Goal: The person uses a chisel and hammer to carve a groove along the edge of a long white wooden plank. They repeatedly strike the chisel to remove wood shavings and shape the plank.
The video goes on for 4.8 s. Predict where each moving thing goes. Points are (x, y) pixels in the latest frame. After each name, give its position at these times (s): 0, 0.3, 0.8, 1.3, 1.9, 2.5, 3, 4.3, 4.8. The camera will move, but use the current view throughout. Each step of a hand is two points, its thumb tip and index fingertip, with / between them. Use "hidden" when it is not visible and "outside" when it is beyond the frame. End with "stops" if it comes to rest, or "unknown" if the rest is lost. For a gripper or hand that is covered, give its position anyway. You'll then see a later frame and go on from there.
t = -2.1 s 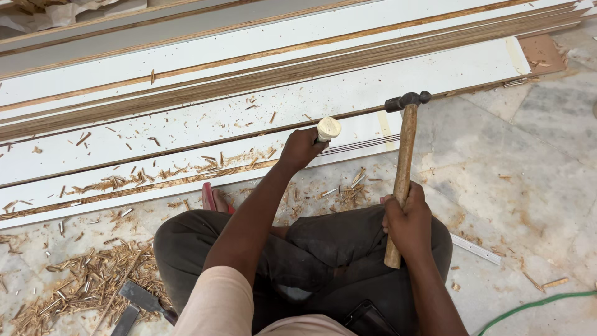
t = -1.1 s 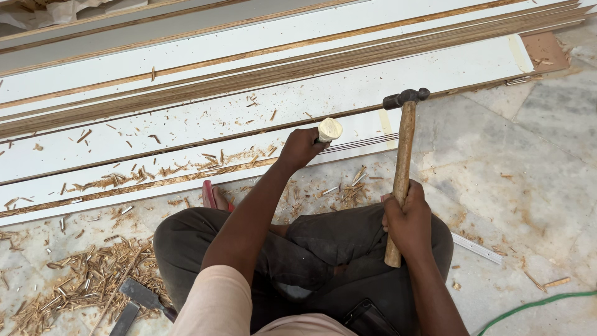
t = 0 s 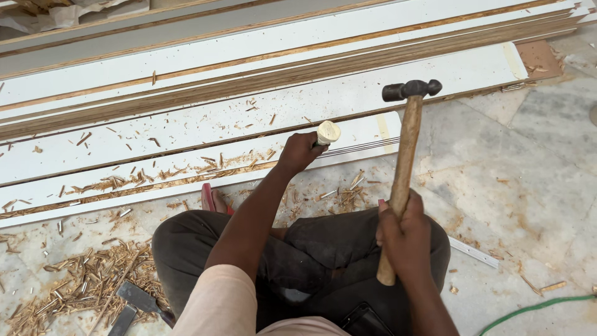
ball-peen hammer with wooden handle: (404, 172) (371, 188) (366, 198) (394, 195) (404, 187) (411, 180) (394, 172) (390, 178) (415, 163)
chisel with cream-capped handle: (323, 138) (323, 140) (323, 144) (337, 143) (317, 145) (320, 132) (304, 138) (333, 137) (335, 139)
left hand: (327, 148)/(321, 145) (328, 148)/(325, 144) (329, 153)/(324, 146) (335, 152)/(332, 147) (314, 152)/(312, 148) (327, 143)/(323, 135) (313, 143)/(313, 138) (333, 147)/(331, 141) (333, 149)/(331, 143)
right hand: (383, 207)/(393, 194) (360, 214)/(364, 210) (351, 220)/(360, 211) (382, 214)/(384, 210) (393, 212)/(393, 205) (392, 204)/(397, 196) (382, 209)/(395, 193) (379, 200)/(381, 195) (396, 185)/(399, 178)

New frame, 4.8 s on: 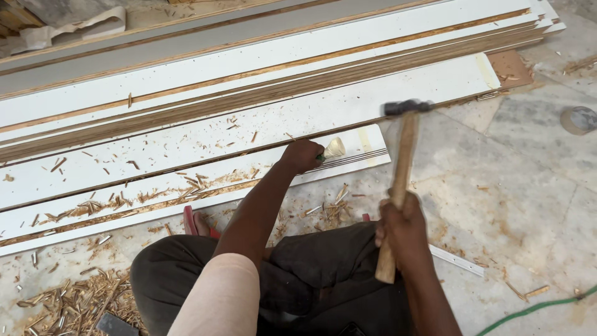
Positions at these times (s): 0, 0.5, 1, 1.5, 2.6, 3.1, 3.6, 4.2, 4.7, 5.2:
ball-peen hammer with wooden handle: (401, 181) (403, 181) (393, 189) (380, 203) (337, 213) (348, 211) (343, 211) (351, 180) (340, 202) (358, 215)
chisel with cream-capped handle: (322, 155) (320, 159) (300, 156) (307, 156) (290, 165) (276, 146) (283, 157) (282, 164) (298, 162) (319, 161)
left hand: (320, 164)/(318, 159) (316, 166)/(314, 161) (300, 167)/(295, 161) (311, 166)/(307, 159) (287, 169)/(287, 169) (284, 154)/(279, 150) (291, 163)/(290, 156) (293, 168)/(293, 162) (305, 168)/(301, 164) (318, 167)/(317, 164)
right hand: (383, 203)/(386, 196) (378, 201)/(383, 198) (377, 208)/(382, 204) (364, 220)/(369, 216) (329, 232)/(332, 226) (338, 226)/(338, 219) (334, 228)/(335, 223) (340, 230)/(359, 206) (336, 238)/(350, 219) (349, 232)/(355, 230)

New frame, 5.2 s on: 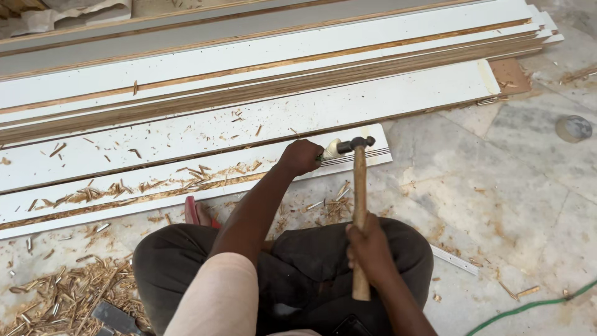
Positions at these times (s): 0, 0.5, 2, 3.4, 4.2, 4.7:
ball-peen hammer with wooden handle: (360, 207) (352, 206) (385, 176) (383, 173) (391, 170) (391, 172)
chisel with cream-capped handle: (320, 155) (305, 160) (314, 159) (322, 158) (323, 161) (293, 165)
left hand: (318, 161)/(318, 158) (302, 164)/(303, 161) (325, 165)/(325, 153) (334, 161)/(329, 156) (327, 166)/(328, 161) (301, 165)/(301, 158)
right hand: (351, 223)/(356, 222) (342, 221)/(347, 221) (375, 196)/(379, 191) (370, 204)/(377, 195) (370, 201)/(378, 194) (377, 194)/(383, 189)

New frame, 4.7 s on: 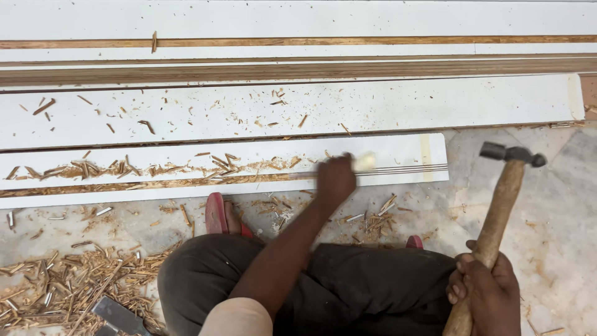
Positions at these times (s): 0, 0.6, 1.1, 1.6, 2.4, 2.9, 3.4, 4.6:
ball-peen hammer with wooden handle: (489, 233) (465, 236) (477, 230) (481, 227) (421, 240) (430, 251) (485, 238) (457, 235)
chisel with cream-capped handle: (340, 169) (367, 177) (362, 170) (363, 169) (365, 171) (353, 168) (362, 168) (357, 167)
left hand: (349, 172)/(350, 162) (381, 189)/(380, 175) (381, 182)/(374, 167) (379, 180)/(374, 165) (374, 177)/(373, 167) (361, 173)/(360, 163) (371, 174)/(370, 163) (365, 174)/(365, 162)
right hand: (467, 258)/(468, 246) (446, 259)/(443, 245) (458, 259)/(456, 245) (442, 265)/(449, 247) (409, 268)/(413, 259) (417, 268)/(418, 263) (458, 264)/(460, 252) (432, 261)/(434, 252)

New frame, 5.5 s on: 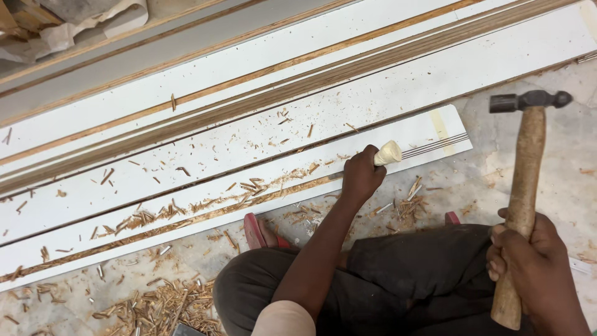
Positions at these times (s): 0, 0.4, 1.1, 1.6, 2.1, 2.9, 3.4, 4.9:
ball-peen hammer with wooden handle: (522, 198) (523, 208) (498, 205) (447, 225) (527, 207) (456, 221) (486, 205) (527, 180)
right hand: (495, 231)/(498, 218) (502, 239)/(503, 226) (463, 246)/(468, 242) (449, 250)/(448, 235) (506, 233)/(511, 219) (445, 252)/(440, 233) (478, 237)/(477, 222) (495, 225)/(500, 211)

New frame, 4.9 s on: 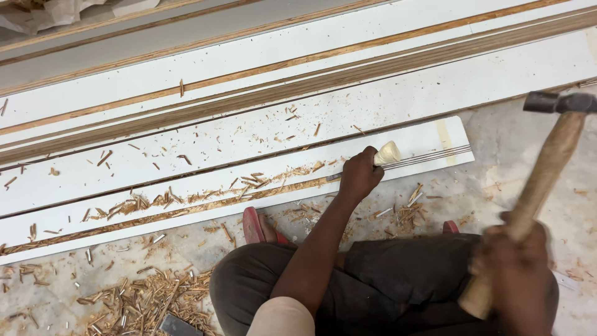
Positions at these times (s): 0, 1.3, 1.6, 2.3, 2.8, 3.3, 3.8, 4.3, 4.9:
ball-peen hammer with wooden handle: (532, 196) (448, 228) (451, 220) (469, 219) (489, 208) (486, 216) (542, 202) (490, 201) (518, 210)
chisel with cream-capped handle: (367, 163) (359, 168) (358, 166) (354, 170) (357, 168) (355, 167) (350, 165) stops
left hand: (378, 168)/(375, 157) (371, 172)/(367, 161) (372, 171)/(367, 159) (368, 176)/(363, 164) (370, 175)/(364, 164) (370, 172)/(364, 160) (364, 168)/(358, 155) stops
right hand: (497, 238)/(503, 225) (440, 257)/(440, 247) (424, 249)/(428, 241) (452, 250)/(453, 239) (448, 243)/(451, 237) (466, 247)/(466, 233) (507, 243)/(512, 222) (454, 241)/(456, 230) (491, 236)/(491, 220)

